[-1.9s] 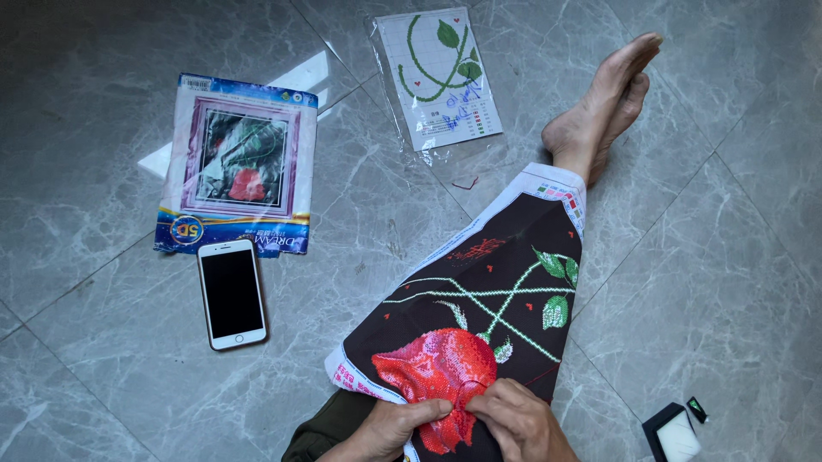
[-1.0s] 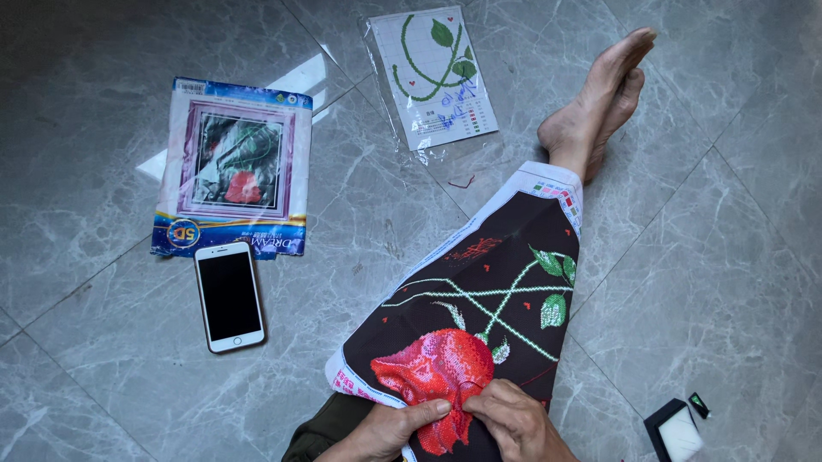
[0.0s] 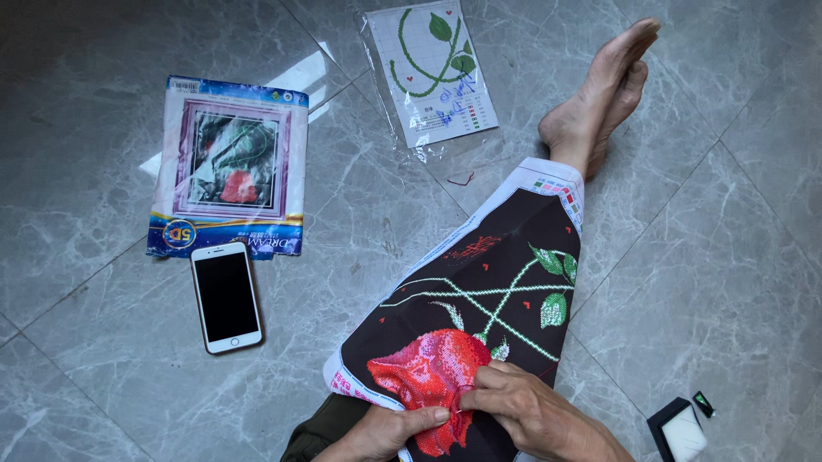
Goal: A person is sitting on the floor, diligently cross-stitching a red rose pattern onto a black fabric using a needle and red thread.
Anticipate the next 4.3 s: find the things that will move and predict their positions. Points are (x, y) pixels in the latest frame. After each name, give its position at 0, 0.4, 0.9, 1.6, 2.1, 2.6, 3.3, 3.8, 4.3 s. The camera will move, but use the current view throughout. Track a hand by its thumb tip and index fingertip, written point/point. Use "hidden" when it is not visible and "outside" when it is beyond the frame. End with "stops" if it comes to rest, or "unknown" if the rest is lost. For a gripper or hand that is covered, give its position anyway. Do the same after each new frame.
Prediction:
needle with red thread: (459, 407) (457, 407) (456, 407) (457, 409) (458, 411) (456, 413) (449, 442) hidden hidden
left hand: (449, 409)/(454, 369) (449, 410)/(452, 371) (450, 410)/(452, 372) (449, 412)/(452, 373) (449, 413)/(452, 382) (449, 414)/(454, 382) (451, 409)/(452, 384) (434, 395)/(439, 364) (450, 406)/(448, 367)
right hand: (477, 399)/(460, 407) (475, 404)/(455, 407) (472, 407)/(461, 412) (468, 401)/(461, 406) (467, 410)/(455, 410) (456, 418)/(460, 414) (450, 458)/(442, 454) unknown

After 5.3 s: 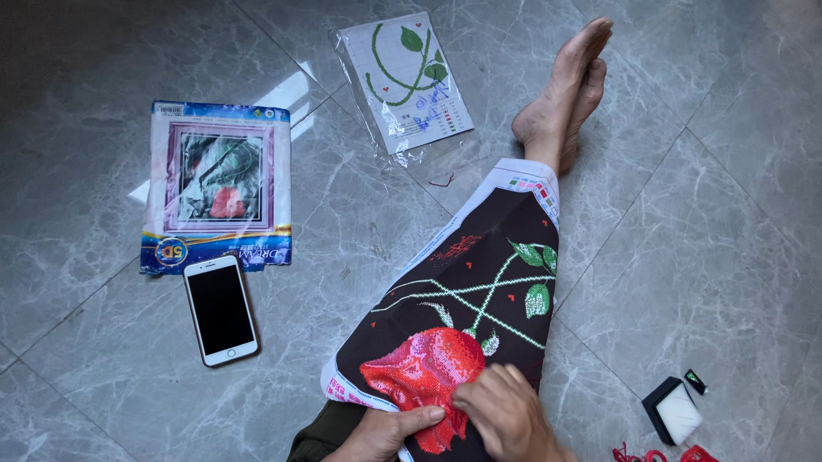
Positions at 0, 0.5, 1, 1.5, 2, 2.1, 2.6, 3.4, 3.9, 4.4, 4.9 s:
needle with red thread: (453, 400) (455, 367) (456, 404) (454, 402) (454, 403) (455, 403) (451, 402) (452, 406) (453, 409) (454, 397) (456, 395)
left hand: (444, 408)/(446, 379) (447, 402)/(444, 359) (442, 400)/(440, 364) (441, 399)/(440, 364) (441, 400)/(440, 364) (441, 400)/(439, 364) (440, 400)/(444, 368) (445, 403)/(450, 371) (445, 410)/(448, 375) (446, 408)/(454, 378) (449, 416)/(459, 383)
right hand: (452, 400)/(457, 398) (454, 371)/(453, 352) (483, 405)/(461, 402) (478, 407)/(457, 403) (478, 405)/(455, 400) (477, 406)/(454, 400) (466, 401)/(449, 400) (463, 395)/(449, 402) (461, 401)/(451, 406) (458, 408)/(454, 397) (474, 405)/(460, 394)

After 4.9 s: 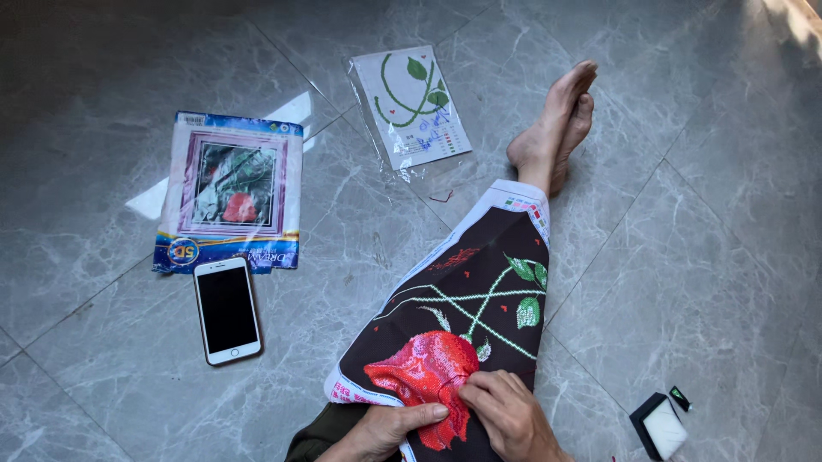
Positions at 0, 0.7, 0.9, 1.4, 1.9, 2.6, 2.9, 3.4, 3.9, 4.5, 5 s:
right hand: (473, 401)/(460, 391) (474, 389)/(450, 394) (474, 383)/(450, 391) (471, 384)/(449, 392) (466, 389)/(453, 397) (468, 391)/(455, 399) (465, 395)/(452, 400) (465, 396)/(453, 401) (468, 392)/(453, 401) (465, 402)/(451, 397) (468, 403)/(449, 403)

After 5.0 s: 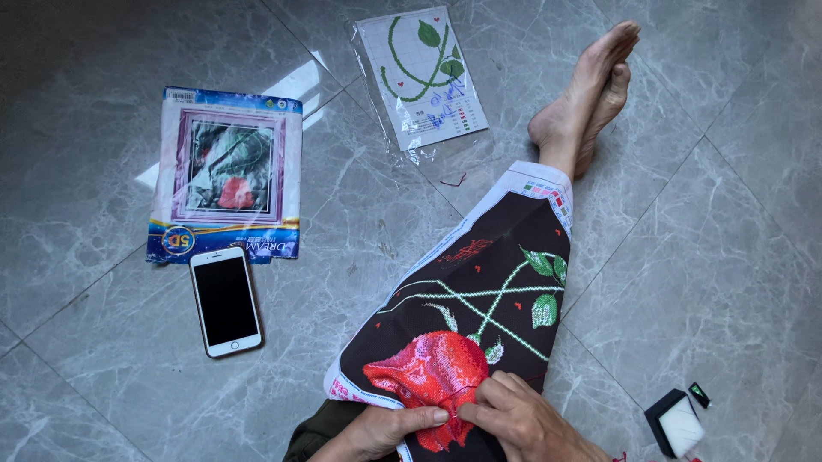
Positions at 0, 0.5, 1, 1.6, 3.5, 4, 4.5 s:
needle with red thread: (456, 412) (455, 411) (455, 412) (455, 413) hidden (451, 416) (443, 446)
left hand: (446, 413)/(456, 382) (447, 413)/(455, 383) (448, 414)/(457, 381) (445, 415)/(454, 382) (420, 402)/(427, 374) (437, 426)/(438, 379) (430, 411)/(428, 382)

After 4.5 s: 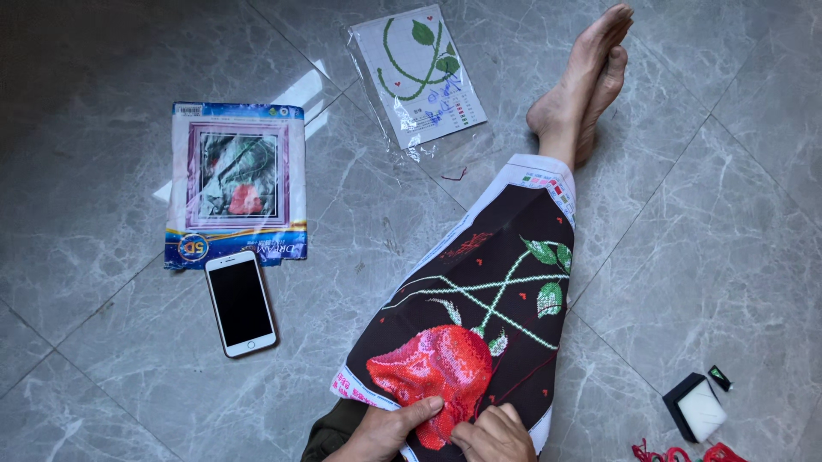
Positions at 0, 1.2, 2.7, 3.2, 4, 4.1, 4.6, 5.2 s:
black cross-stitch fabric with red rose: (465, 312) (465, 313) (490, 312) (487, 311) (486, 310) (486, 309) stops
needle with red thread: (456, 434) (493, 331) (543, 311) (463, 345) (459, 346) (459, 346) (460, 360) (463, 365)
left hand: (441, 400)/(438, 373) (439, 404)/(438, 368) (416, 380)/(411, 352) (415, 381)/(410, 358) (407, 379)/(396, 340) (408, 378)/(396, 339) (408, 376)/(397, 340) (430, 363)/(426, 337)
right hand: (452, 427)/(455, 435) (496, 332)/(498, 324) (547, 323)/(550, 313) (469, 352)/(466, 339) (463, 351)/(464, 343) (464, 350)/(465, 343) (464, 361)/(466, 362) (464, 366)/(467, 363)

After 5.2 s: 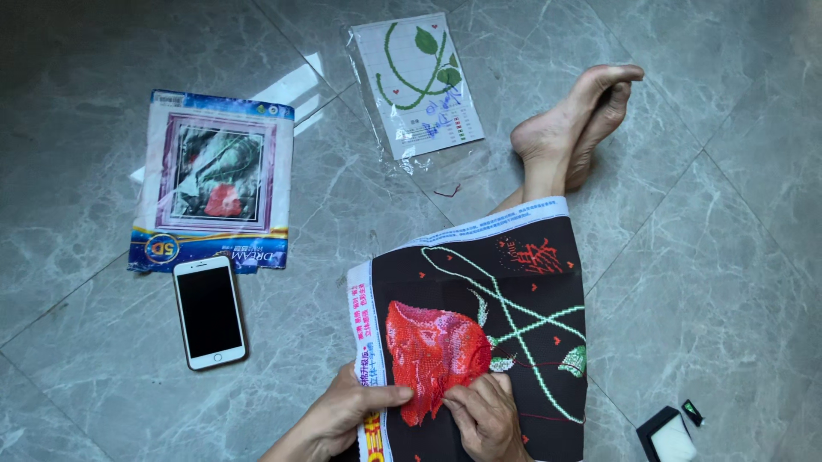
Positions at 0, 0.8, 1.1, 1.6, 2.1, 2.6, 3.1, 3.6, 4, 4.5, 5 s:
black cross-stitch fabric with red rose: (473, 334) (480, 335) (477, 336) (475, 336) (474, 339) (490, 345) stops
needle with red thread: (443, 397) (442, 416) (445, 418) (447, 417) (461, 417) (475, 456) outside (467, 446) stops
left hand: (408, 395)/(407, 365) (434, 375)/(422, 348) (421, 372)/(421, 353) (427, 399)/(429, 362) (432, 413)/(425, 359) (454, 430)/(447, 388) (456, 432)/(450, 390) (450, 437)/(451, 412) (451, 436)/(453, 405) stops
right hand: (444, 398)/(447, 395) (443, 417)/(452, 412) (445, 419)/(454, 415) (447, 420)/(456, 415) (463, 418)/(469, 412) (475, 458)/outside outside (469, 456)/(469, 449) stops

